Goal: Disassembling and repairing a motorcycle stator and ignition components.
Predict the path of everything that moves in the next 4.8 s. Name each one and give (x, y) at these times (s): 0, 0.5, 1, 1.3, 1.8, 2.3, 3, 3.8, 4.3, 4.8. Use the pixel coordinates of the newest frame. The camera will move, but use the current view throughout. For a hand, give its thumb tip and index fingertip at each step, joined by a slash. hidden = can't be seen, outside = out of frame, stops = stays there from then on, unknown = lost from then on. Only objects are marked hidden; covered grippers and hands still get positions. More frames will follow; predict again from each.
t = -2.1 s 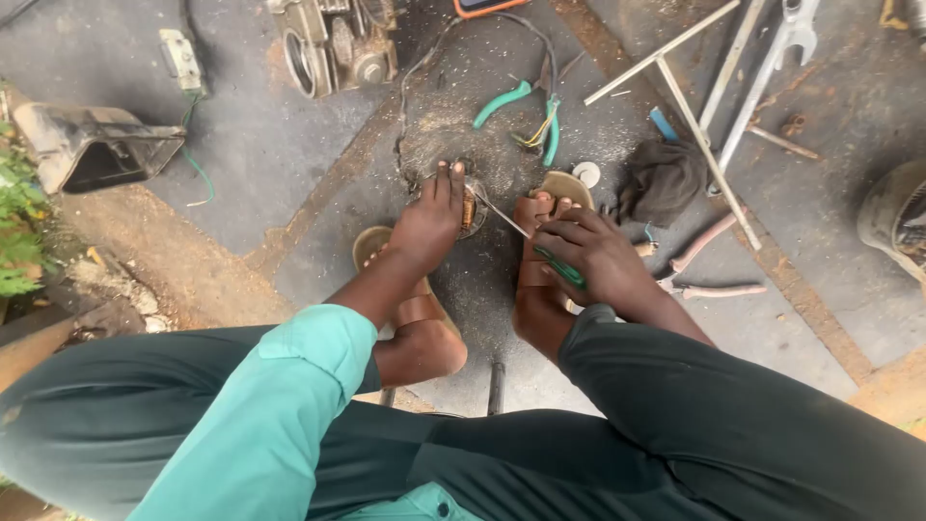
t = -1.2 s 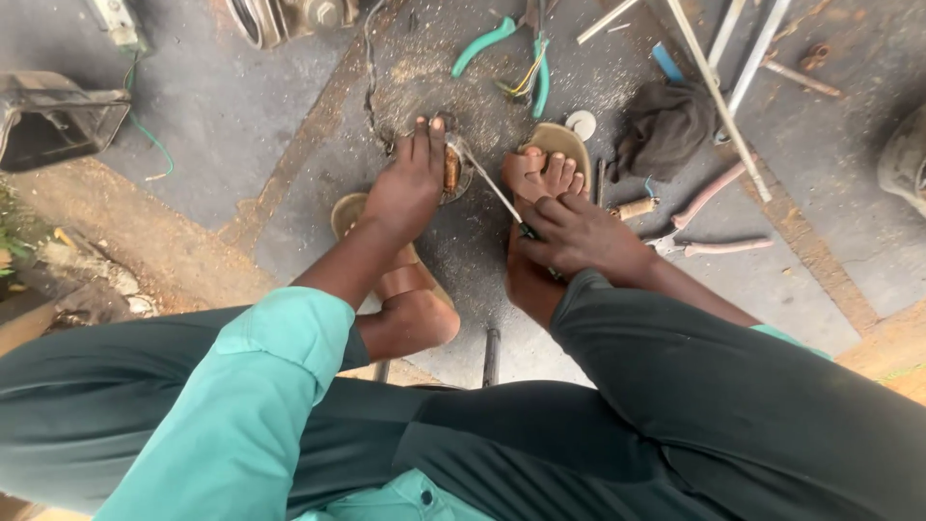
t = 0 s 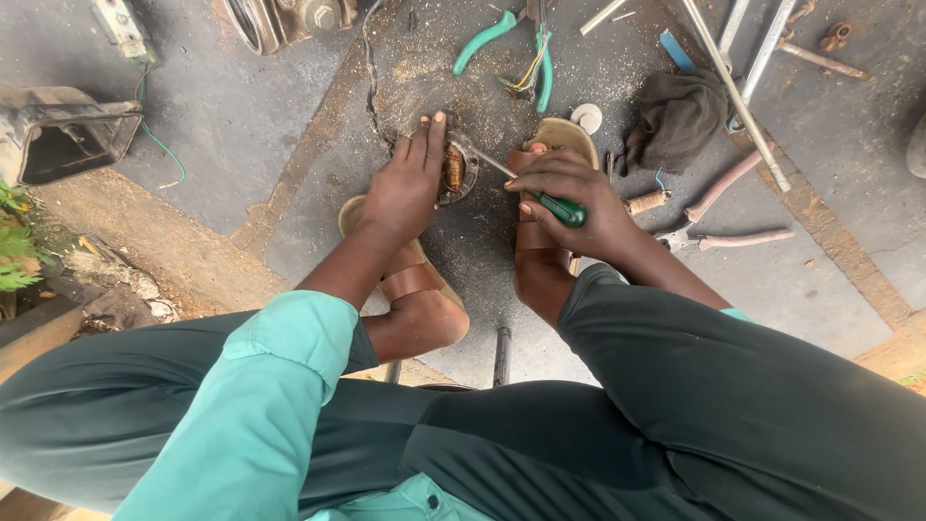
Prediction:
green-handled screwdriver: (532, 191) (533, 187) (536, 184) (528, 180) (522, 198) (561, 191) (555, 194) (558, 193) (565, 195) (566, 194)
left hand: (419, 189)/(433, 113) (423, 186)/(426, 114) (421, 187)/(435, 136) (423, 185)/(437, 135) (423, 186)/(435, 136) (437, 145)/(432, 136) (441, 136)/(440, 140) outside unknown
right hand: (520, 213)/(510, 187) (523, 217)/(510, 182) (528, 209)/(516, 179) (522, 210)/(508, 178) (523, 230)/(505, 203) (558, 220)/(549, 187) (555, 221)/(547, 191) (559, 215)/(548, 189) (565, 218)/(557, 192) (567, 216)/(559, 190)

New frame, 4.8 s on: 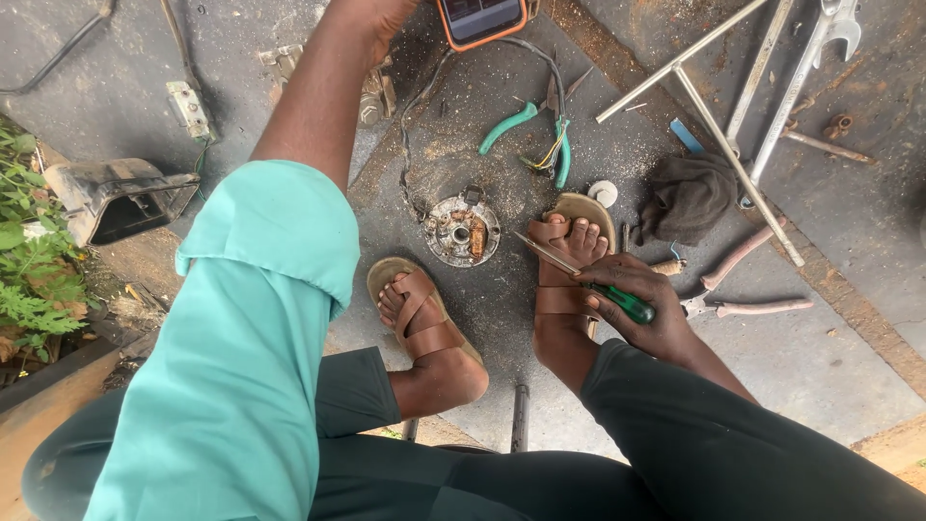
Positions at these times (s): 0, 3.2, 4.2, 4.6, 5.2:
green-handled screwdriver: (586, 279) (559, 286) (558, 290) (560, 291) (564, 295)
left hand: outside (450, 11)/(433, 5) (449, 8)/(423, 7) (447, 8)/(415, 10) (463, 18)/(440, 14)
right hand: (587, 302)/(580, 275) (547, 296)/(545, 280) (547, 304)/(546, 283) (552, 301)/(549, 285) (561, 307)/(547, 292)

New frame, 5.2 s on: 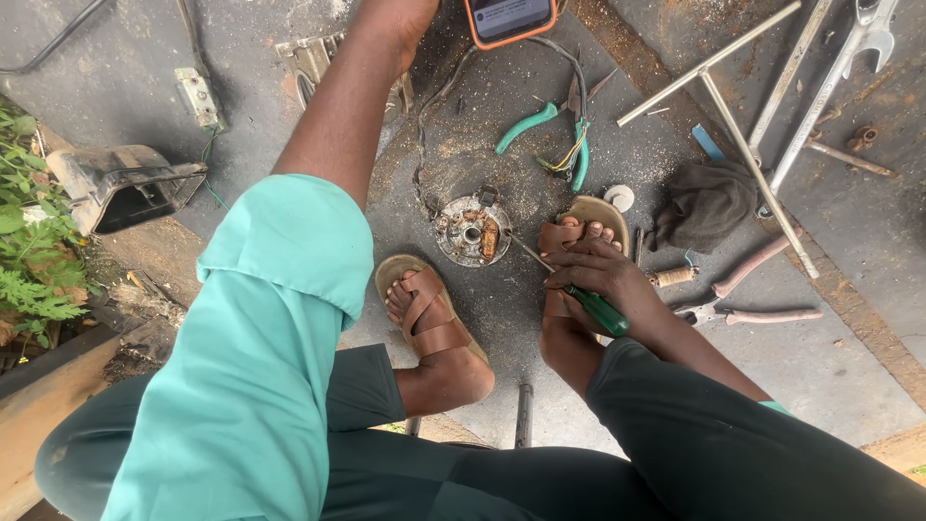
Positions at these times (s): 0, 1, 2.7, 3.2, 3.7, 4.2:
green-handled screwdriver: (569, 285) (568, 276) (569, 279) (578, 253) (571, 255) (554, 291)
round stator plate with copper coil: (473, 232) (473, 232) (473, 232) (482, 221) (488, 223) (488, 214)
left hand: outside outside (536, 55)/outside (499, 259)/(462, 180) (479, 223)/(469, 183) (479, 217)/(467, 175)
right hand: (565, 297)/(551, 281) (556, 286)/(549, 273) (560, 285)/(554, 272) (546, 241)/(547, 229) (539, 244)/(544, 234) (545, 266)/(536, 259)

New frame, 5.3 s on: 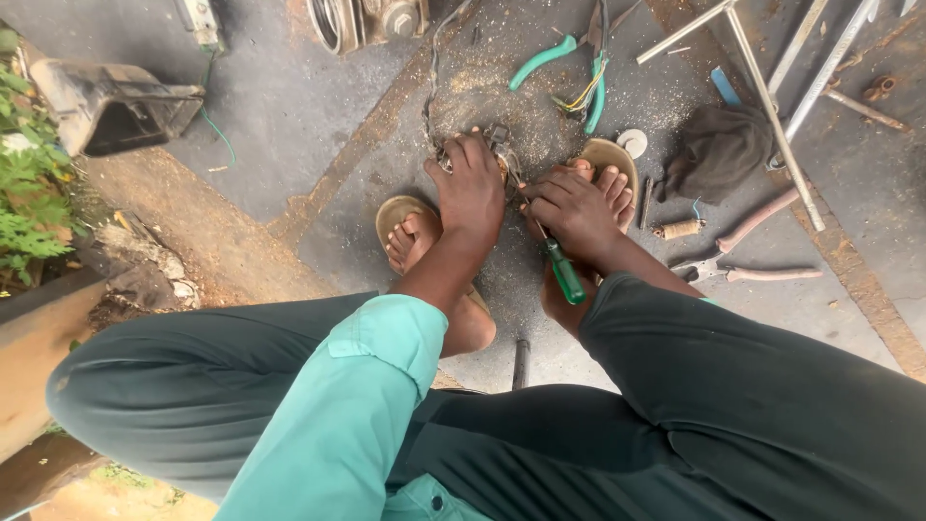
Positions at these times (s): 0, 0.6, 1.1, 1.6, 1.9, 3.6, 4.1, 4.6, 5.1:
green-handled screwdriver: (548, 242) (556, 237) (550, 231) (544, 221) (543, 223) (559, 243) (560, 244) (561, 247) (570, 238)
round stator plate with copper coil: (483, 169) (486, 180) (480, 178) (472, 186) (472, 186) (491, 188) stops
left hand: (481, 177)/(470, 133) (494, 187)/(481, 178) (485, 189)/(454, 159) (491, 195)/(467, 177) (491, 197)/(467, 171) outside unknown
right hand: (534, 216)/(530, 209) (542, 210)/(537, 203) (526, 206)/(523, 196) (519, 203)/(520, 193) (520, 206)/(517, 196) (535, 214)/(534, 205) (534, 215)/(534, 206) (536, 219)/(533, 206) (536, 207)/(530, 192)

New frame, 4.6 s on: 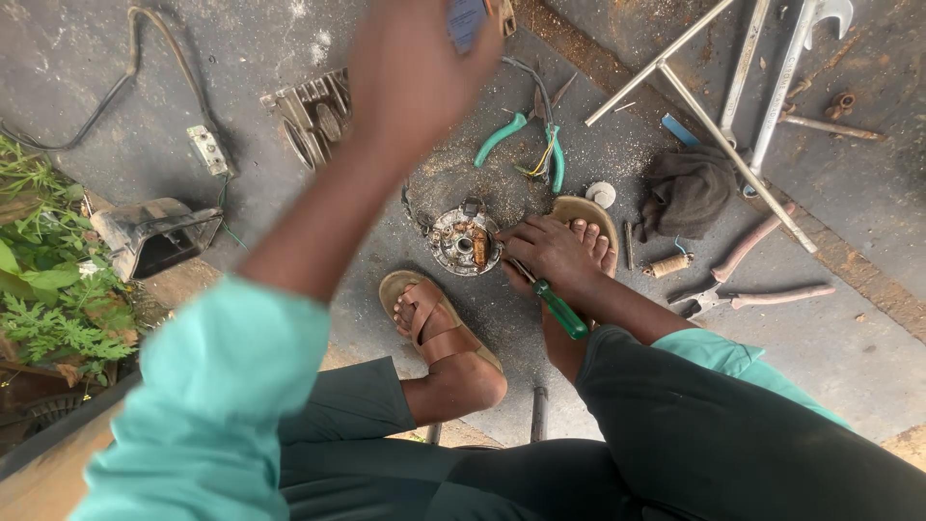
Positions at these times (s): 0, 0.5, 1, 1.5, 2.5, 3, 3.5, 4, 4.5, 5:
green-handled screwdriver: (538, 287) (543, 277) (555, 272) (554, 270) (561, 252) (568, 254) (558, 277) (558, 261) (539, 276) (538, 267)
round stator plate with copper coil: (466, 240) (464, 240) (463, 227) (469, 223) (476, 220) (484, 217) (467, 228) (476, 224) (470, 224) (468, 222)
left hand: (501, 82)/(461, 67) (458, 273)/(431, 228) (448, 249)/(431, 238) (451, 245)/(434, 236) (451, 245)/(435, 235) (479, 246)/(455, 222) (463, 237)/(463, 236) (459, 243)/(447, 215) (451, 239)/(431, 208) (450, 238)/(431, 215)
right hand: (511, 262)/(506, 251) (508, 252)/(499, 239) (511, 243)/(506, 240) (509, 237)/(511, 236) (517, 234)/(517, 238) (522, 238)/(518, 240) (515, 253)/(502, 247) (513, 239)/(508, 241) (500, 243)/(489, 242) (489, 239)/(482, 234)

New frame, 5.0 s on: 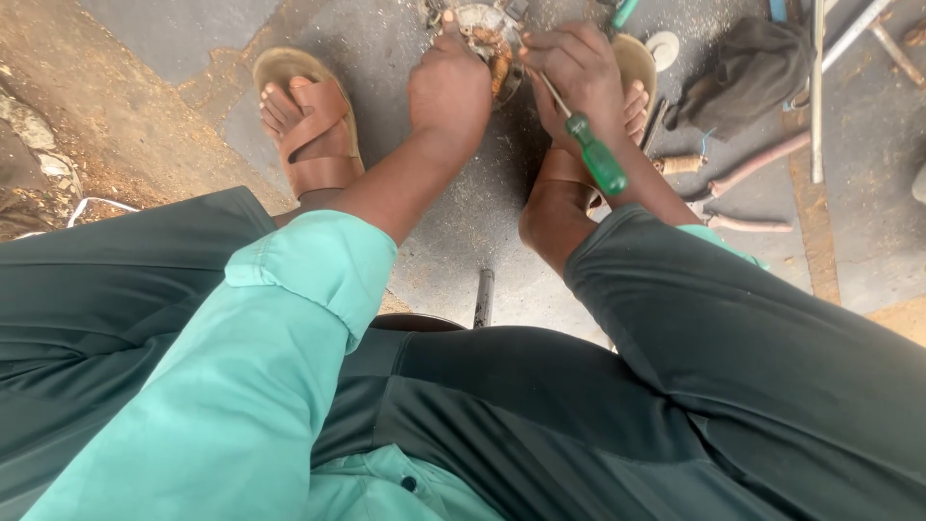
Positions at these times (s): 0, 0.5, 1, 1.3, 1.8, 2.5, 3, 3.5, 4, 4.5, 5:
green-handled screwdriver: (576, 124) (568, 134) (568, 138) (572, 130) (551, 142) (569, 126) (573, 112) (574, 114) (576, 112) (579, 112) (573, 140)
left hand: (453, 71)/(440, 28) (448, 72)/(441, 16) (454, 71)/(446, 34) (458, 76)/(442, 41) (458, 92)/(442, 54) (458, 96)/(446, 38) (452, 87)/(441, 29) (453, 86)/(442, 28) (450, 91)/(445, 30) (445, 92)/(446, 30) (455, 91)/(452, 31)
right hand: (528, 70)/(524, 58) (528, 66)/(526, 62) (541, 69)/(531, 63) (530, 72)/(526, 60) (518, 76)/(516, 69) (522, 75)/(519, 65) (517, 67)/(520, 60) (518, 69)/(521, 63) (519, 68)/(520, 61) (518, 68)/(516, 60) (515, 90)/(515, 77)

